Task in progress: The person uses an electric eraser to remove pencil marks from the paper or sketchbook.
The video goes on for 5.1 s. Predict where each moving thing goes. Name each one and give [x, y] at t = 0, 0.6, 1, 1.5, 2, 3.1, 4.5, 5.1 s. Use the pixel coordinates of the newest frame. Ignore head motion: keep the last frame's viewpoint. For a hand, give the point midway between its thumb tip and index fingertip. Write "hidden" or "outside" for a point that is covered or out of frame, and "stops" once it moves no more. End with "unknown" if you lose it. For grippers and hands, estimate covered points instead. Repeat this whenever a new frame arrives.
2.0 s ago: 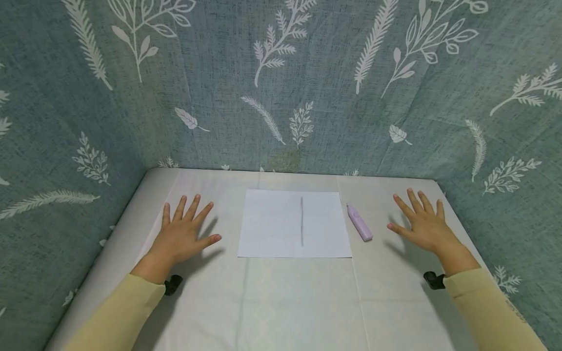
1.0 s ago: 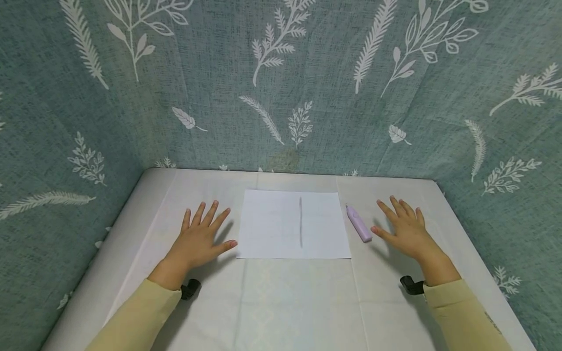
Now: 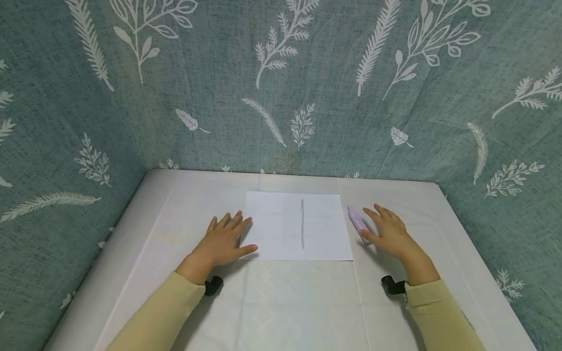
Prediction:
lilac electric eraser: [360, 225] [360, 225] [360, 225] [360, 226] [359, 227] [357, 224] [338, 235] [329, 239]
right hand: [355, 219] [350, 220] [351, 219] [350, 216] [347, 216] [346, 220] [326, 233] [317, 239]

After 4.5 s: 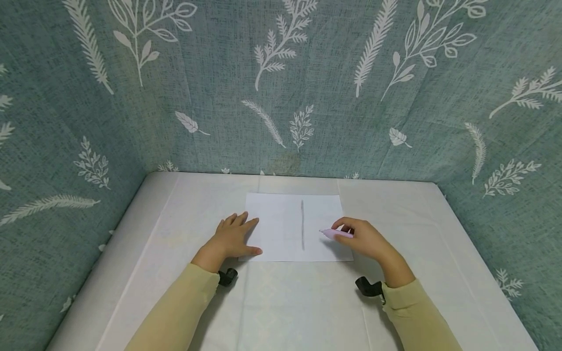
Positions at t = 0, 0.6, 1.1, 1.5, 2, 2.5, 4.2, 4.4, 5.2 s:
lilac electric eraser: [338, 235] [329, 240] [324, 246] stops
right hand: [325, 234] [317, 240] [314, 246] [313, 248] [311, 249] stops

